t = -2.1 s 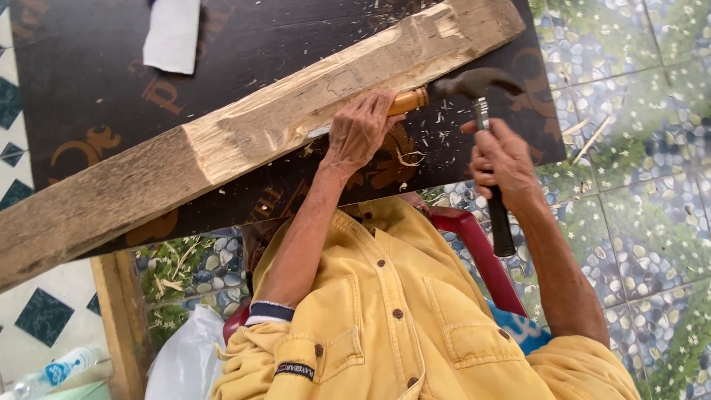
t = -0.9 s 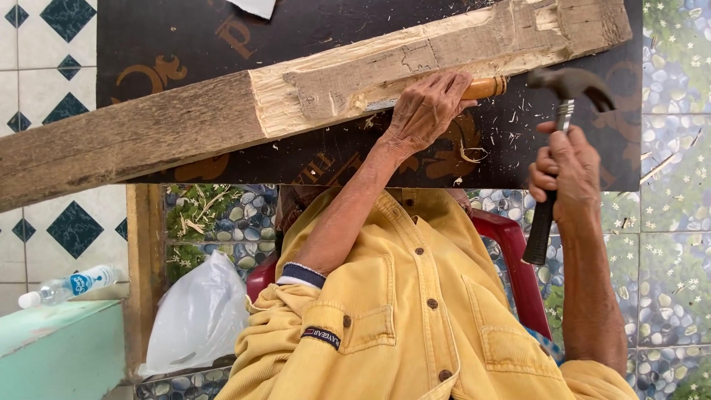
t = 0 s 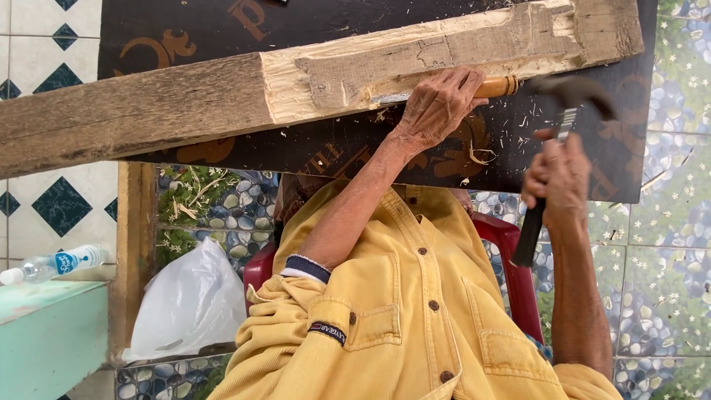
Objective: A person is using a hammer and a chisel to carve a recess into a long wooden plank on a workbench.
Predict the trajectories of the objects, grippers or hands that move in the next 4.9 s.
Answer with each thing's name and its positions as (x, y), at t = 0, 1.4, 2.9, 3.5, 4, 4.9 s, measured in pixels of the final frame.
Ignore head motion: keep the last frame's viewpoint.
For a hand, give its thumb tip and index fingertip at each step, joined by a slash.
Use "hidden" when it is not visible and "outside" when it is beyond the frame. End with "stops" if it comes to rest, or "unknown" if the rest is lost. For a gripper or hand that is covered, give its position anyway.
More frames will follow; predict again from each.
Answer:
claw hammer with black grip: (559, 142) (564, 137) (530, 143) (530, 144) (530, 143) (540, 144)
chisel with orange wooden handle: (447, 91) (439, 91) (441, 91) (457, 109) (451, 102) (452, 98)
left hand: (488, 97)/(480, 71) (483, 97)/(472, 67) (485, 98)/(479, 69) (498, 117)/(499, 90) (497, 110)/(492, 82) (494, 107)/(490, 77)
right hand: (549, 139)/(540, 137) (561, 134)/(548, 131) (524, 138)/(513, 139) (524, 139)/(514, 139) (524, 139)/(513, 138) (540, 136)/(524, 141)

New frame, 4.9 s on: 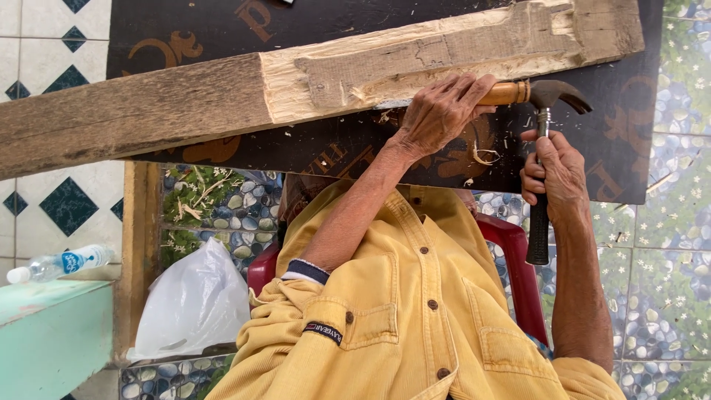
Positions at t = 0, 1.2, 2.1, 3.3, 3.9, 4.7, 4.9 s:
claw hammer with black grip: (542, 143) (569, 142) (559, 139) (537, 143) (577, 131) (556, 130) (527, 139)
chisel with orange wooden handle: (453, 98) (447, 96) (440, 92) (432, 93) (430, 92) stops
left hand: (495, 106)/(491, 76) (486, 102)/(482, 72) (484, 97)/(476, 67) (471, 93)/(470, 67) (466, 94)/(466, 66) stops
right hand: (541, 136)/(525, 140) (565, 140)/(550, 141) (553, 136)/(541, 135) (534, 140)/(520, 141) (575, 125)/(560, 127) (556, 124)/(540, 128) (522, 134)/(510, 140)

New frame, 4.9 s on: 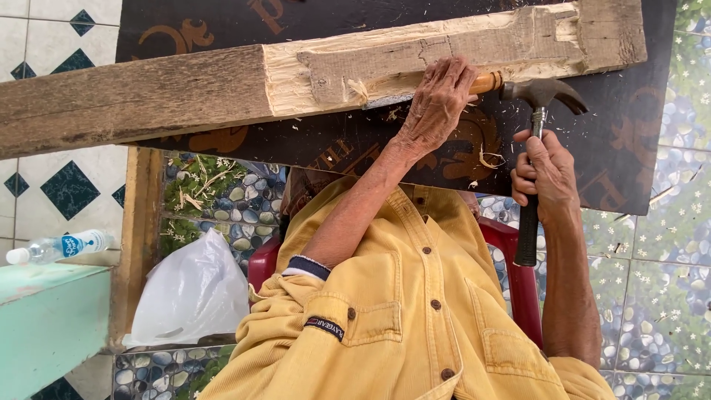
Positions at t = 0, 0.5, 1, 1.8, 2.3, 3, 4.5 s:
claw hammer with black grip: (534, 142) (548, 136) (553, 130) (540, 136) stops
chisel with orange wooden handle: (434, 91) (430, 93) (427, 91) (418, 70) (326, 46) (344, 45) (333, 118)
left hand: (476, 90)/(474, 65) (463, 92)/(469, 64) (467, 91)/(468, 59) (439, 77)/(433, 51) (313, 41)/(322, 8) (339, 41)/(343, 5) (348, 102)/(350, 99)
right hand: (530, 137)/(517, 142) (547, 131)/(532, 133) (549, 125)/(535, 127) (534, 129)/(522, 131) stops

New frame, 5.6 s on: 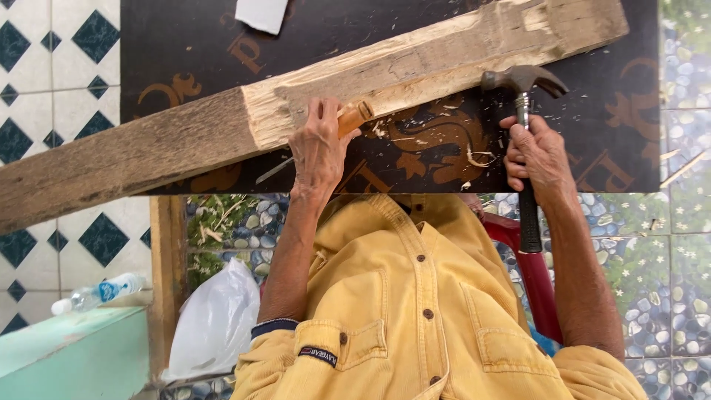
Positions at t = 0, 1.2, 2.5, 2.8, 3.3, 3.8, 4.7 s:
claw hammer with black grip: (524, 131) (525, 135) (517, 135) (549, 128) (509, 124) stops
chisel with orange wooden handle: (317, 144) (310, 170) (314, 144) (296, 90) (262, 104) (284, 94) (306, 71)
left hand: (358, 128)/(339, 112) (335, 148)/(338, 140) (350, 138)/(330, 121) (318, 63)/(315, 81) (263, 80)/(267, 96) (299, 70)/(303, 81) (321, 63)/(297, 29)
right hand: (515, 125)/(504, 124) (515, 124)/(503, 127) (507, 125)/(499, 123) (536, 119)/(530, 112) (499, 119)/(492, 123) stops

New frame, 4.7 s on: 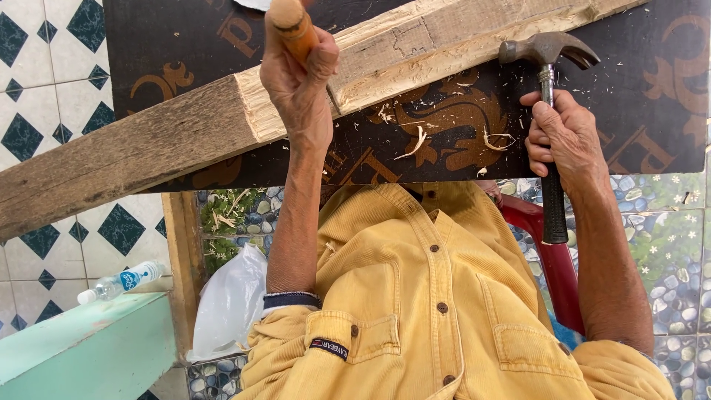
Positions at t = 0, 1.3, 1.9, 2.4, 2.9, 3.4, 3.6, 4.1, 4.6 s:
claw hammer with black grip: (548, 108) (545, 107) (545, 106) (547, 108) (580, 32) outside (438, 63) (430, 33) (441, 0)
chisel with orange wooden handle: (309, 58) (306, 68) (304, 70) (325, 79) (327, 75) (324, 72) (326, 69) (327, 71) (317, 71)
left hand: (326, 47)/(296, 7) (290, 77)/(329, 67) (288, 79)/(329, 69) (368, 63)/(354, 71) (368, 60)/(356, 64) (363, 55)/(353, 61) (357, 68)/(340, 87) (366, 63)/(354, 71) (353, 53)/(345, 57)
right hand: (535, 103)/(526, 104) (533, 102)/(526, 104) (533, 102)/(525, 103) (538, 101)/(527, 107) (543, 40)/outside outside (459, 34)/(383, 7) (399, 46)/outside (409, 7)/outside

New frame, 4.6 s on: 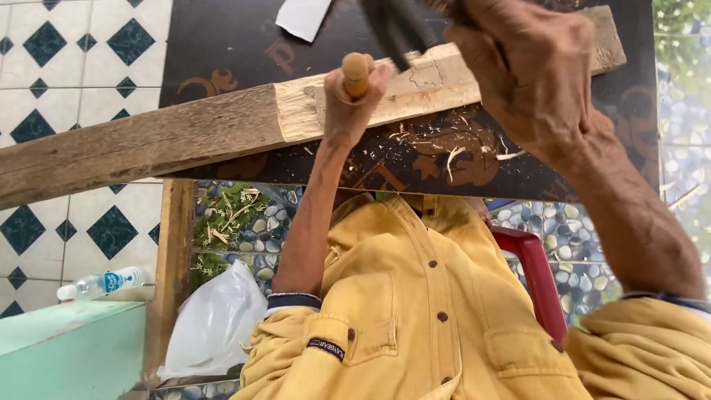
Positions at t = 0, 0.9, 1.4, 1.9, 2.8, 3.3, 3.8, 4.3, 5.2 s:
claw hammer with black grip: (478, 22) (494, 146) (598, 85) (563, 29) (489, 158) stops
chisel with orange wooden handle: (355, 84) (306, 98) (365, 77) (367, 74) (311, 103) (294, 107) (321, 100) (339, 94) (334, 94)
left hand: (387, 74)/(380, 76) (318, 71)/(311, 89) (393, 66)/(382, 78) (397, 62)/(384, 79) (319, 82)/(309, 91) (286, 82)/(289, 100) (345, 83)/(334, 94) (368, 80)/(351, 97) (364, 78)/(351, 95)
right hand: (457, 23)/(447, 4) (480, 148)/(477, 132) (640, 23)/(618, 64) (518, 9)/(521, 57) (475, 157)/(475, 146) (464, 159)/(471, 137) stops

